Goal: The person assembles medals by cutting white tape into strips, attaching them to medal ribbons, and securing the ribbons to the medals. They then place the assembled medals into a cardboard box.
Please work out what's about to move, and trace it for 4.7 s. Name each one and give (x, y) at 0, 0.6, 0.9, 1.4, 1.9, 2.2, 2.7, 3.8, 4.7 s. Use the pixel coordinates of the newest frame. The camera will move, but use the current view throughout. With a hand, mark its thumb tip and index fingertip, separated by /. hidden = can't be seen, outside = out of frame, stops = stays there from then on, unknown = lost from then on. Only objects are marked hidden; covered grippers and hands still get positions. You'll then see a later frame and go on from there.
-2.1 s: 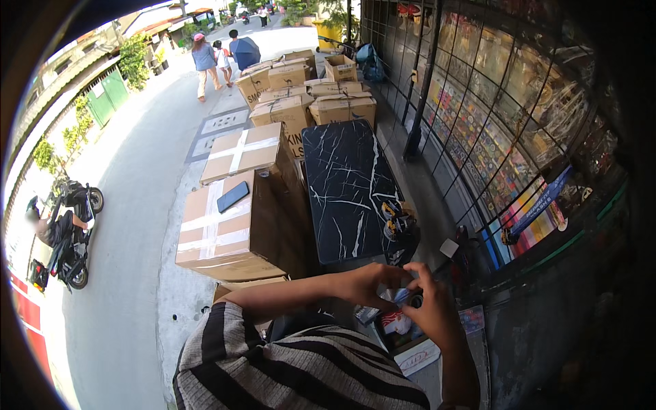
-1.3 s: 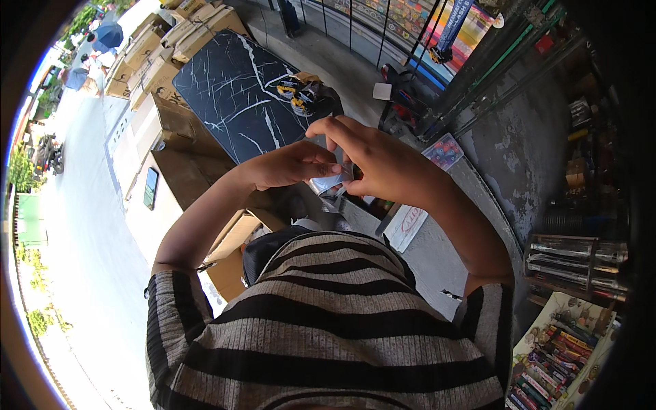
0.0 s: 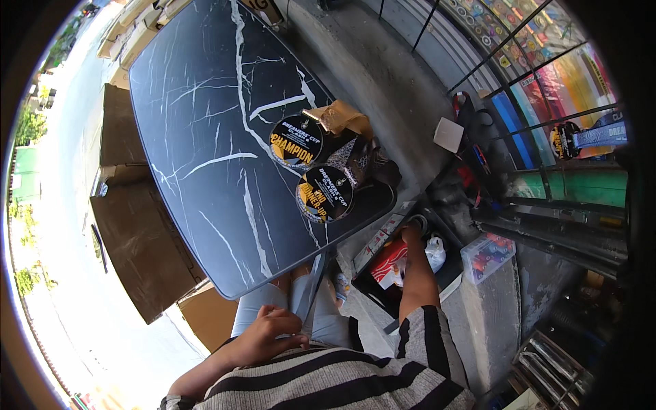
bundle of clear plastic sleeves: (309, 289) (267, 397) outside outside (233, 325) (259, 322) (265, 319) outside hidden
thick white tape roll: (415, 223) (439, 275) outside (316, 267) (241, 221) stops
left hand: (305, 346)/(302, 344) outside outside outside (234, 364)/(236, 352) (248, 348)/(250, 348) (258, 339)/(263, 343) unknown
right hand: (406, 227)/(405, 221) (435, 293)/(448, 270) outside/(348, 376) (365, 258)/(358, 233) (433, 243)/(443, 237) (413, 224)/(414, 221) (413, 216)/(414, 213) unknown

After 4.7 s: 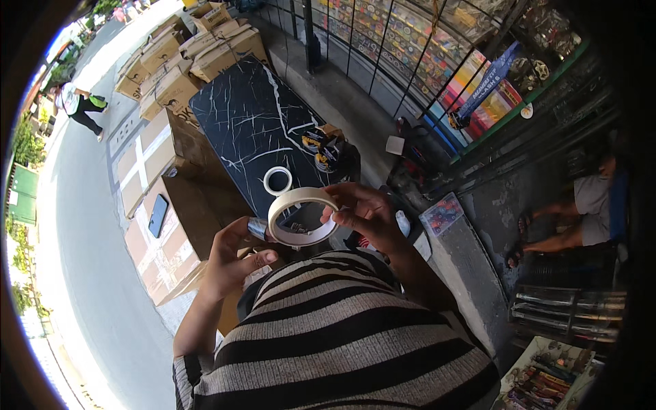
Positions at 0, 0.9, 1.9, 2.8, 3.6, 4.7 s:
bundle of clear plastic sleeves: (257, 229) (282, 226) (287, 232) (302, 222) (311, 228) (304, 240)
thin white tape roll: (302, 216) (312, 235) (295, 220) (303, 218) (313, 224) (306, 231)
left hand: (278, 255)/(274, 231) (293, 250)/(291, 225) (304, 235)/(303, 233) (316, 225)/(299, 227) (325, 231)/(310, 231) (315, 236)/(314, 238)
right hand: (334, 219)/(323, 190) (328, 245)/(317, 221) (309, 215)/(301, 201) (308, 210)/(309, 205) (319, 219)/(319, 213) (313, 235)/(311, 229)

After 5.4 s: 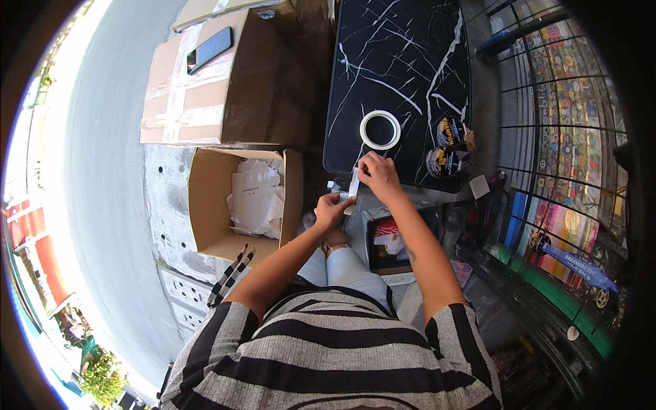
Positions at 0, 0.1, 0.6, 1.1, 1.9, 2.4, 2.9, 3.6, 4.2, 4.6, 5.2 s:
bundle of clear plastic sleeves: (336, 190) (334, 187) (333, 187) (332, 191) (332, 197) (337, 197) (332, 194) (328, 204) (329, 200) (330, 208) (336, 215)
thin white tape roll: (350, 201) (348, 200) (348, 192) (325, 201) (340, 195) (346, 199) (352, 202) (350, 209) (350, 205) (351, 212) (360, 228)
small blue and red snips: hidden hidden hidden (482, 215) (441, 209) (386, 201) (376, 151) (378, 188) (362, 196) (372, 205) (382, 195)
left hand: (354, 199)/(350, 203) (351, 197)/(348, 200) (338, 192)/(338, 194) (317, 199)/(318, 200) (339, 203)/(338, 205) (346, 201)/(346, 203) (353, 207)/(348, 208) (350, 215)/(345, 216) (351, 217)/(346, 217) (352, 225)/(347, 225) (362, 235)/(354, 229)
right hand: (359, 171)/(362, 168) (358, 169)/(362, 166) (365, 172)/(370, 164) (477, 219)/(484, 219) (475, 225)/(481, 228) (391, 206)/(391, 203) (358, 161)/(377, 145) (377, 183)/(379, 187) (363, 191)/(372, 204) (361, 209)/(362, 206) (370, 197)/(372, 198)

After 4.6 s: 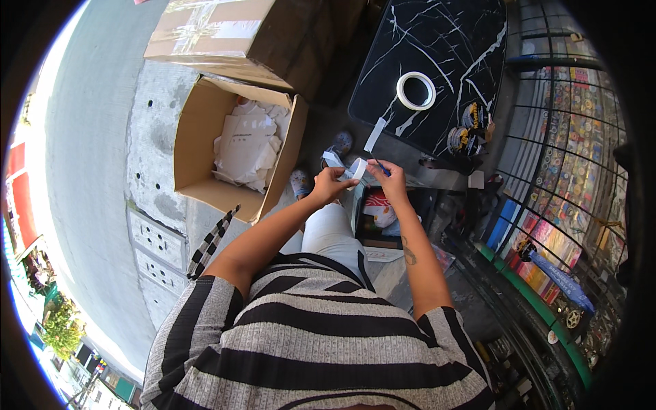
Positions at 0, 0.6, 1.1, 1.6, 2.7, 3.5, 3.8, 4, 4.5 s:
bundle of clear plastic sleeves: (334, 162) (340, 170) (352, 161) (347, 171) (347, 176) (356, 173) stops
thin white tape roll: (356, 171) (363, 189) (373, 186) (369, 183) (368, 190) (378, 194) stops
small blue and red snips: (381, 167) (398, 157) (410, 130) (411, 124) (398, 173) (425, 136) (416, 133) (415, 134) (427, 158)
left hand: (354, 184)/(348, 183) (364, 196)/(355, 189) (375, 197)/(366, 194) (371, 193)/(363, 192) (363, 203)/(359, 200) (375, 209)/(370, 204) stops
right hand: (370, 168)/(370, 166) (386, 156)/(387, 158) (401, 125)/(403, 128) (399, 122)/(411, 124) (386, 178)/(387, 177) (415, 133)/(416, 135) (408, 133)/(414, 133) (405, 133)/(416, 131) (423, 154)/(422, 156)

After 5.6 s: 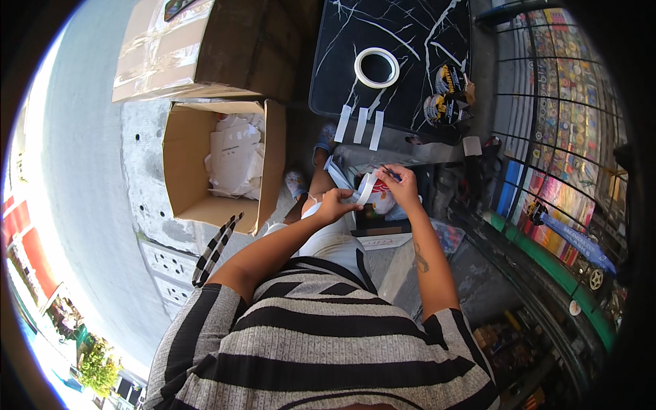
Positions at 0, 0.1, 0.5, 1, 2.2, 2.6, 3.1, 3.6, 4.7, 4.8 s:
bundle of clear plastic sleeves: (338, 176) (338, 176) (348, 168) (352, 167) (346, 170) (347, 172) (356, 169) stops
thin white tape roll: (365, 191) (365, 188) (379, 182) (381, 183) (375, 187) (380, 188) (390, 189) stops
small blue and red snips: (392, 173) (393, 176) (414, 124) (415, 116) (409, 169) (407, 167) (423, 129) (425, 128) (408, 164) (409, 165)
left hand: (362, 210)/(358, 200) (363, 208)/(360, 199) (375, 199)/(365, 194) (376, 200)/(373, 196) (368, 203)/(366, 200) (375, 206)/(370, 199) (388, 207)/(384, 197) (391, 204)/(384, 199) (387, 204)/(380, 200) (387, 205)/(378, 201)
right hand: (378, 173)/(380, 171) (380, 173)/(382, 172) (403, 121)/(407, 120) (399, 116)/(408, 115) (397, 165)/(399, 173) (393, 166)/(393, 167) (412, 124)/(413, 124) (411, 121)/(418, 122) (409, 162)/(416, 175) (410, 165)/(416, 177)

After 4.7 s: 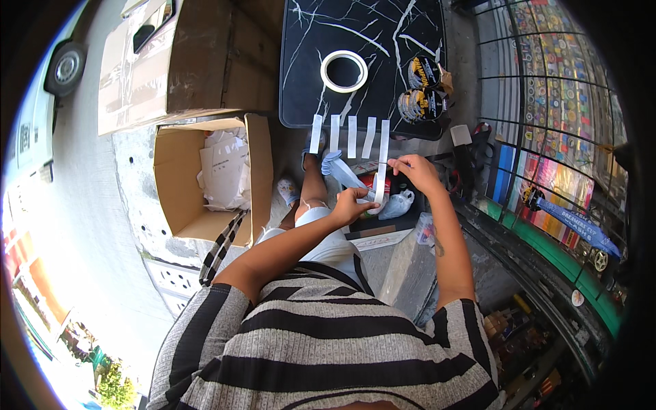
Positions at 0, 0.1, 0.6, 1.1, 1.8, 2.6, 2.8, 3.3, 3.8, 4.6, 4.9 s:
bundle of clear plastic sleeves: (343, 172) (344, 173) (340, 172) (347, 176) (352, 171) (352, 170) (352, 171) (352, 173) (333, 190) (229, 221) (187, 281)
thin white tape roll: (377, 192) (377, 191) (375, 196) (380, 196) (387, 185) (388, 187) (387, 187) (386, 192) (363, 216) (359, 41) (359, 41)
small blue and red snips: (392, 164) (393, 165) (401, 169) (419, 170) (406, 129) (422, 146) (420, 169) (405, 175) (380, 189) (382, 107) (380, 72)
left hand: (375, 206)/(368, 203) (375, 207)/(365, 204) (374, 209)/(365, 199) (377, 210)/(373, 200) (389, 202)/(380, 197) (391, 202)/(384, 197) (390, 201)/(385, 196) (387, 206)/(379, 200) (352, 234)/(349, 226) (261, 278)/(263, 282) (208, 354)/(184, 337)
right hand: (392, 162)/(401, 175) (393, 166)/(401, 176) (386, 172)/(387, 172) (405, 167)/(404, 167) (400, 126)/(403, 122) (415, 144)/(416, 148) (420, 167)/(422, 178) (406, 173)/(409, 185) (371, 210)/(365, 197) (392, 42)/(406, 46) (372, 74)/(385, 53)

